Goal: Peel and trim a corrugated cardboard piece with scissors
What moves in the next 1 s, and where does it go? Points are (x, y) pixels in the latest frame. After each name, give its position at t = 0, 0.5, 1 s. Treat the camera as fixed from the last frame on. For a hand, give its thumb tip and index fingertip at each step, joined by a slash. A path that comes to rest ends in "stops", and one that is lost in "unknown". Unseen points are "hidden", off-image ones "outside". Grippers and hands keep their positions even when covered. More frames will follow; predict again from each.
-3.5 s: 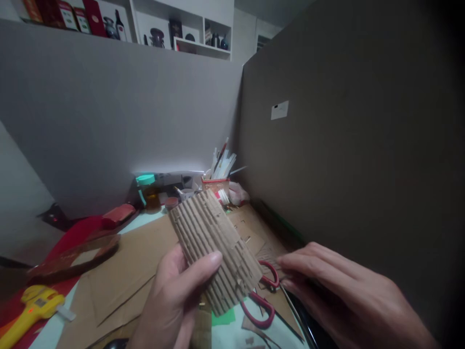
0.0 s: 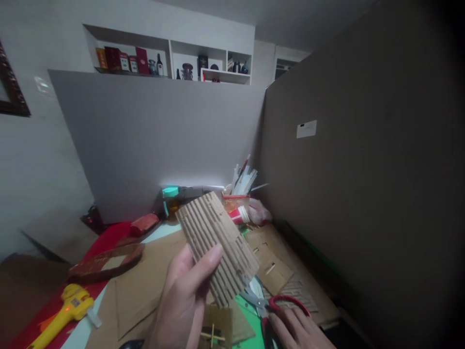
corrugated cardboard piece: (217, 246) (208, 242) (220, 251)
left hand: (219, 242)/(217, 226) (208, 235)/(209, 228) (227, 247)/(210, 221)

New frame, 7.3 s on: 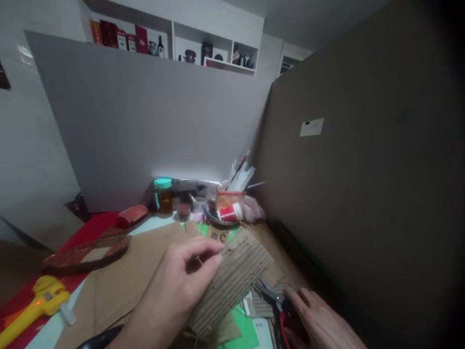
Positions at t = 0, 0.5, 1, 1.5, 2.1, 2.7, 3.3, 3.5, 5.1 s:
corrugated cardboard piece: (230, 279) (232, 302) (226, 321) (231, 339) (232, 339) (223, 338) (216, 329) (216, 334) (220, 245)
red-handled scissors: (282, 308) (287, 335) stops
left hand: (224, 254)/(234, 260) (228, 275)/(238, 285) (229, 294)/(244, 304) (231, 299)/(241, 315) (236, 298)/(248, 313) (228, 293)/(236, 309) (224, 288)/(231, 303) (223, 288)/(232, 300) unknown
right hand: (296, 313)/(282, 292) (279, 284)/(267, 268) (265, 300)/(248, 294) (278, 321)/(249, 310) (252, 306)/(250, 303) (248, 295)/(237, 305) (245, 302)/(238, 314) (241, 304)/(239, 322) (269, 278)/(265, 268)

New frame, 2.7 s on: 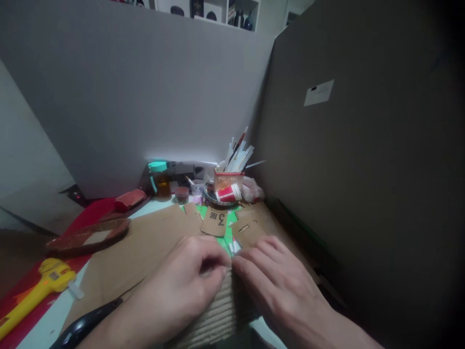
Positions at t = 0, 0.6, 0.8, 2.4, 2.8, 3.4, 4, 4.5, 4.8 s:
corrugated cardboard piece: (222, 305) (215, 298) (214, 302) (215, 222) (212, 220) (219, 227) (224, 231) (233, 240) (219, 231)
right hand: (246, 268)/(235, 276) (242, 274)/(236, 284) (239, 276)/(237, 291) (267, 252)/(262, 242) (256, 258)/(257, 246) (267, 233)/(274, 254) (267, 234)/(268, 249) (275, 250)/(282, 272) (333, 256)/(331, 273)

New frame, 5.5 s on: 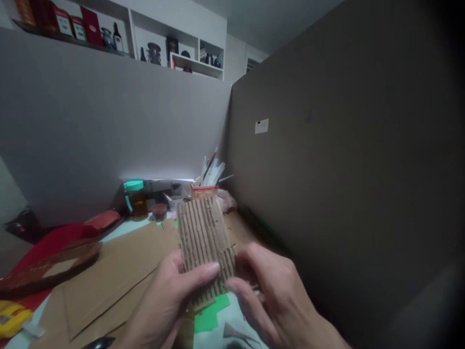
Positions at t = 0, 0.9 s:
corrugated cardboard piece: (206, 248) (192, 232)
left hand: (221, 259)/(221, 247) (192, 231)/(198, 224)
right hand: (235, 274)/(246, 285) (253, 284)/(249, 289)

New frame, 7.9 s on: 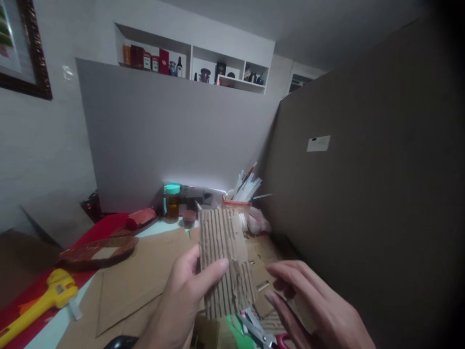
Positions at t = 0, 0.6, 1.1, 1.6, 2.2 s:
corrugated cardboard piece: (225, 262) (224, 264) (220, 255) (224, 253) (217, 249)
left hand: (228, 253)/(229, 240) (233, 263)/(234, 247) (226, 252)/(218, 230) (234, 256)/(220, 230) (241, 265)/(235, 241)
right hand: (275, 300)/(267, 275) (248, 271)/(244, 278) (271, 288)/(274, 301) (272, 305)/(262, 286) (257, 271)/(249, 271)

